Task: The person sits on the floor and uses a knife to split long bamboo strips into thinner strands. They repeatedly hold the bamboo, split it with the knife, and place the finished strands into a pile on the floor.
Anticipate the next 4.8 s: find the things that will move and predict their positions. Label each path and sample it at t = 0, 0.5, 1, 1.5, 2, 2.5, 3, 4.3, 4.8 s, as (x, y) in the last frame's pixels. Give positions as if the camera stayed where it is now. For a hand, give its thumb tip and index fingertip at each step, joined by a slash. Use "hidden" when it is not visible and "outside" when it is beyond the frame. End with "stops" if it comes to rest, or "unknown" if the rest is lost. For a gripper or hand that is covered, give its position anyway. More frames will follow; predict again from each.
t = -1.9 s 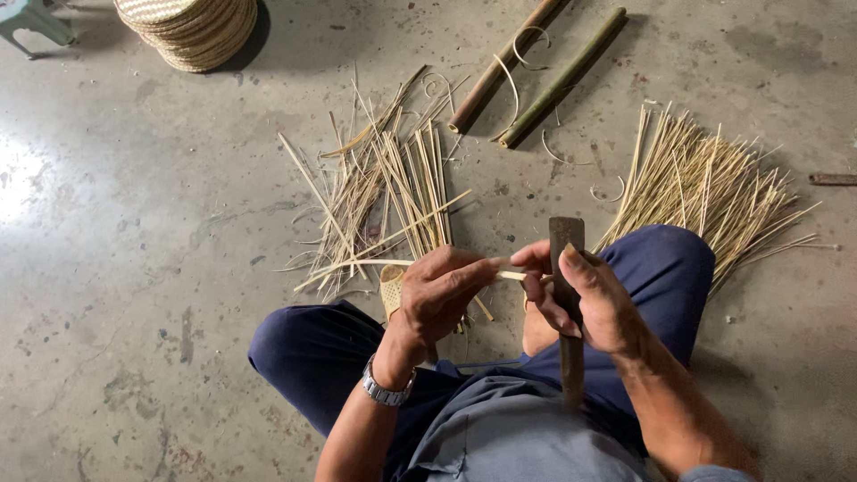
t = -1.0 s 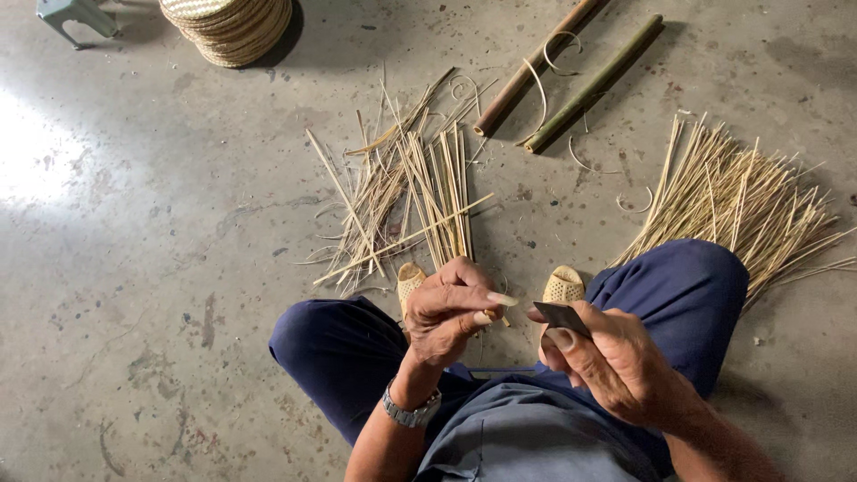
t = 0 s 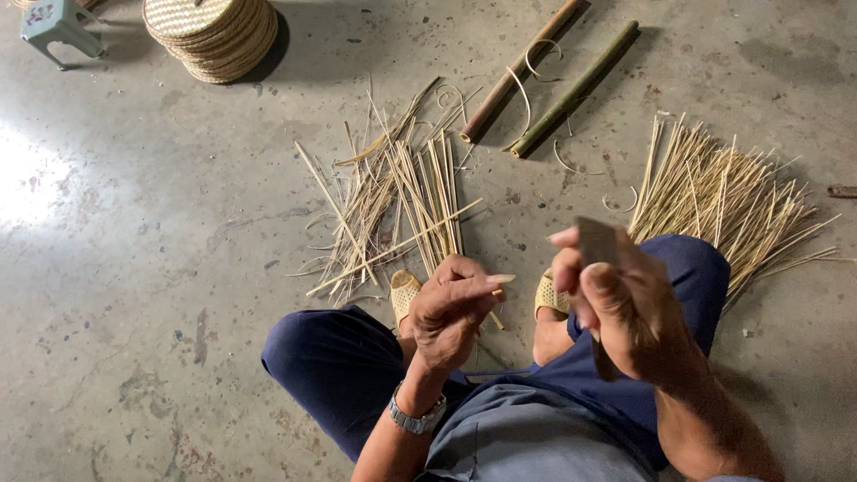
knife with wooden handle: (605, 297) (550, 348) (542, 350) (533, 361) (549, 384) (553, 379) (547, 383) (586, 317) (601, 328)
long bamboo strip: (493, 295) (473, 318) (469, 320) (459, 311) (426, 293) (423, 296) (409, 297) (463, 299) (472, 283)
left hand: (496, 301)/(495, 286) (489, 342)/(490, 314) (494, 348)/(493, 320) (492, 357)/(492, 329) (508, 387)/(507, 359) (511, 382)/(509, 353) (502, 388)/(502, 371) (487, 305)/(488, 274) (514, 274)/(513, 252)
right hand: (589, 265)/(558, 253) (522, 359)/(504, 323) (520, 365)/(506, 330) (524, 377)/(503, 344) (529, 391)/(520, 376) (540, 374)/(538, 375) (518, 389)/(518, 377) (555, 321)/(530, 302) (553, 283)/(552, 306)

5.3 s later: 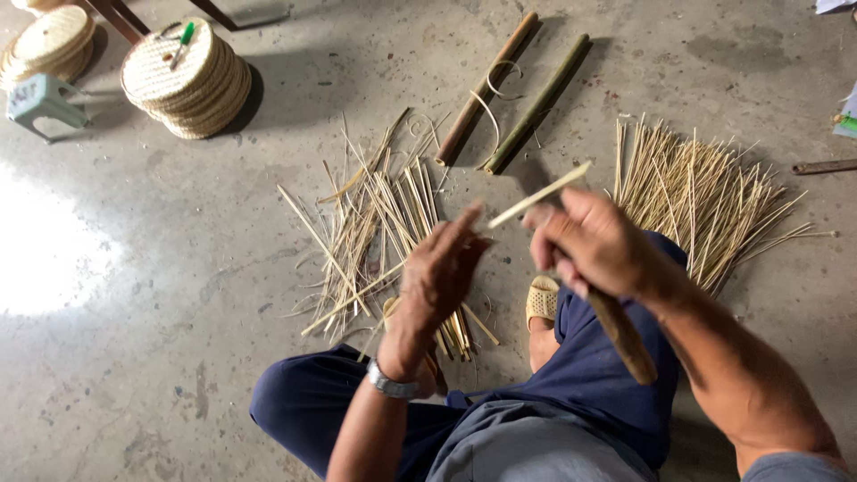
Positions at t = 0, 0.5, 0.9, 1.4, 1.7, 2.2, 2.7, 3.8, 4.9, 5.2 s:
knife with wooden handle: (585, 274) (540, 268) (520, 297) (513, 310) (516, 302) (515, 305) (510, 312) (496, 319) (493, 328) (490, 329)
long bamboo strip: (462, 241) (358, 312) (373, 347) (398, 336) (400, 334) (413, 323) (421, 317) (444, 277) (474, 246) (485, 231)
left hand: (485, 249)/(476, 213) (400, 297)/(404, 286) (412, 320)/(410, 306) (430, 315)/(426, 303) (422, 324)/(416, 312) (415, 332)/(413, 322) (423, 333)/(419, 332) (405, 338)/(404, 326) (415, 336)/(412, 315) (425, 319)/(422, 299)
right hand: (544, 217)/(529, 236) (508, 220)/(500, 239) (478, 249)/(477, 271) (469, 263)/(470, 287) (476, 251)/(470, 274) (470, 263)/(470, 282) (462, 267)/(461, 288) (453, 275)/(451, 297) (446, 293)/(450, 310) (443, 296)/(442, 314)

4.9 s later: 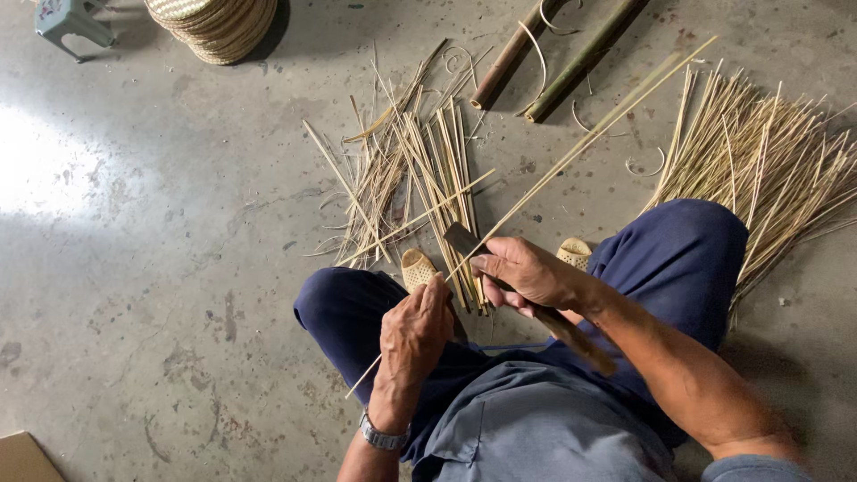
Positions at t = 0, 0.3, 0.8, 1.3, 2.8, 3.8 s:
knife with wooden handle: (529, 300) (526, 301) (528, 279) (516, 310) (518, 318) (529, 333)
long bamboo strip: (516, 209) (530, 192) (543, 171) (559, 160) (547, 153) (482, 161)
thin split bamboo strand: hidden (585, 130) (574, 123) (590, 125) (540, 141) (553, 230)
left hand: (443, 301)/(441, 279) (455, 284)/(453, 262) (428, 314)/(428, 294) (450, 297)/(447, 269) (459, 298)/(449, 312) (467, 310)/(474, 325)
right hand: (480, 259)/(483, 277) (477, 262)/(474, 280) (483, 241)/(487, 251) (468, 269)/(471, 289) (461, 287)/(466, 287) (476, 300)/(481, 319)

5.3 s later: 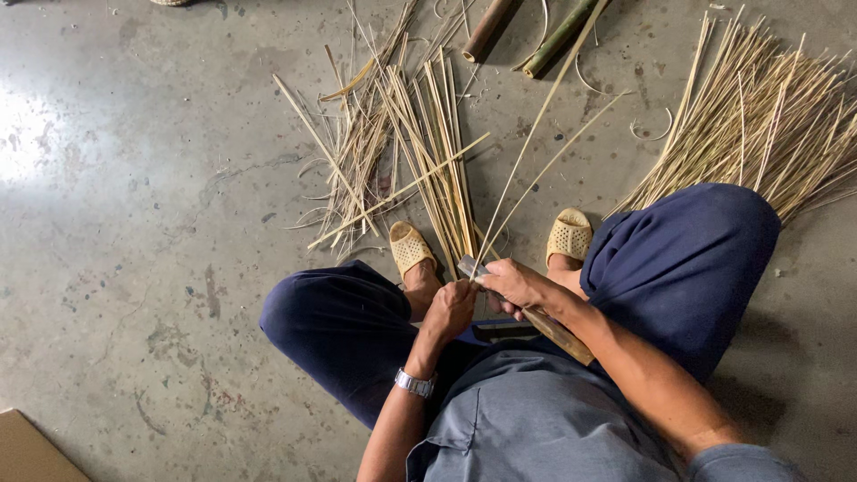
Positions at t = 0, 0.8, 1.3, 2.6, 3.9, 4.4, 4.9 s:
knife with wooden handle: (525, 311) (523, 315) (533, 301) (545, 243) (557, 379) (551, 386) (574, 397)
long bamboo strip: (532, 131) (511, 167) (540, 208) (362, 152) (473, 342) (468, 345) (425, 321)
thin split bamboo strand: (549, 166) (522, 182) (561, 176) (585, 153) stops
left hand: (471, 300)/(473, 291) (462, 292)/(453, 300) (449, 293)/(457, 294) (350, 230)/(332, 169) (498, 369)/(493, 344) (500, 386)/(500, 354) (523, 406)/(515, 392)
right hand: (480, 280)/(489, 292) (474, 279)/(473, 296) (493, 257)/(488, 267) (485, 198)/(481, 182) (528, 391)/(503, 356) (538, 396)/(512, 375) (555, 404)/(538, 398)

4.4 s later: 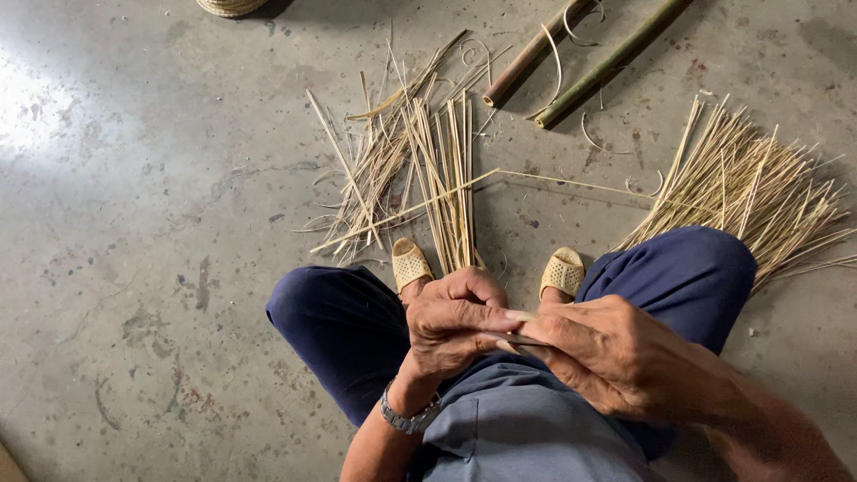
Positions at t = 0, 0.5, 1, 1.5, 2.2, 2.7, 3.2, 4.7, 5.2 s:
knife with wooden handle: (556, 348) (576, 356) (576, 364) (575, 368) (574, 364) (577, 373) (580, 370) (580, 337) (583, 332)
long bamboo strip: (482, 308) (447, 281) (446, 285) (445, 283) (443, 283) (447, 287) (444, 286) (476, 314) (484, 304)
left hand: (508, 347)/(512, 315) (533, 359)/(532, 335) (535, 373)/(533, 345) (534, 375)/(532, 347) (532, 364)/(528, 339) (524, 382)/(527, 359) (529, 377)/(529, 350) (509, 324)/(512, 311) (516, 313)/(517, 295)
right hand: (541, 361)/(522, 334) (557, 367)/(545, 355) (548, 375)/(535, 358) (546, 377)/(535, 364) (550, 369)/(532, 347) (551, 390)/(533, 366) (556, 391)/(537, 365) (544, 349)/(530, 314) (537, 334)/(536, 308)

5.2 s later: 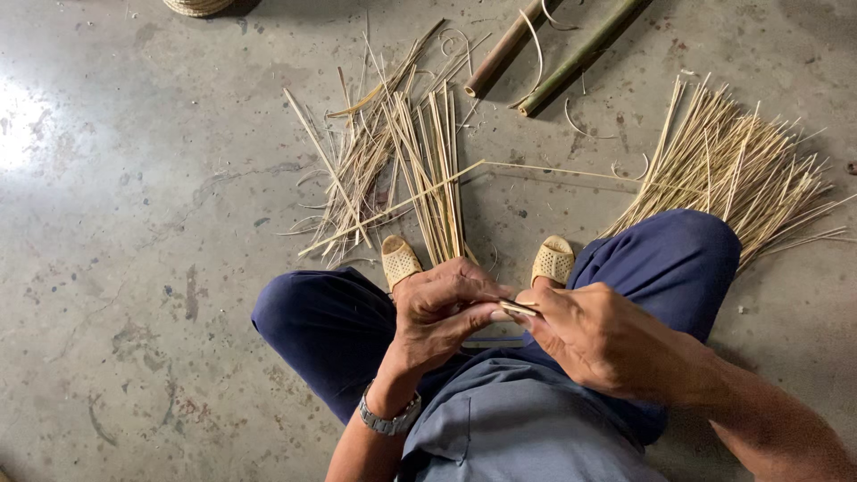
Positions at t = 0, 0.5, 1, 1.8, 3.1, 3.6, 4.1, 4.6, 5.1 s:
knife with wooden handle: (569, 328) (601, 303) (603, 291) (562, 290) (598, 253) (581, 229) (563, 234) (584, 249) (556, 252)
long bamboo strip: (469, 305) (476, 272) (488, 254) (503, 225) (556, 95) (491, 176) (497, 165) (487, 211) (467, 230)
left hand: (502, 313)/(501, 294) (489, 279)/(491, 261) (500, 255)/(499, 244) (522, 225)/(484, 198) (594, 58)/(606, 34) (529, 81)/(534, 55) (506, 167)/(495, 164) (461, 254)/(464, 234) (461, 247)/(459, 237)
right hand: (524, 333)/(521, 306) (559, 266)/(531, 267) (553, 247)/(547, 260) (528, 245)/(520, 234) (550, 141)/(534, 150) (551, 129)/(519, 129) (535, 156)/(509, 151) (540, 178)/(513, 173) (502, 206)/(505, 216)

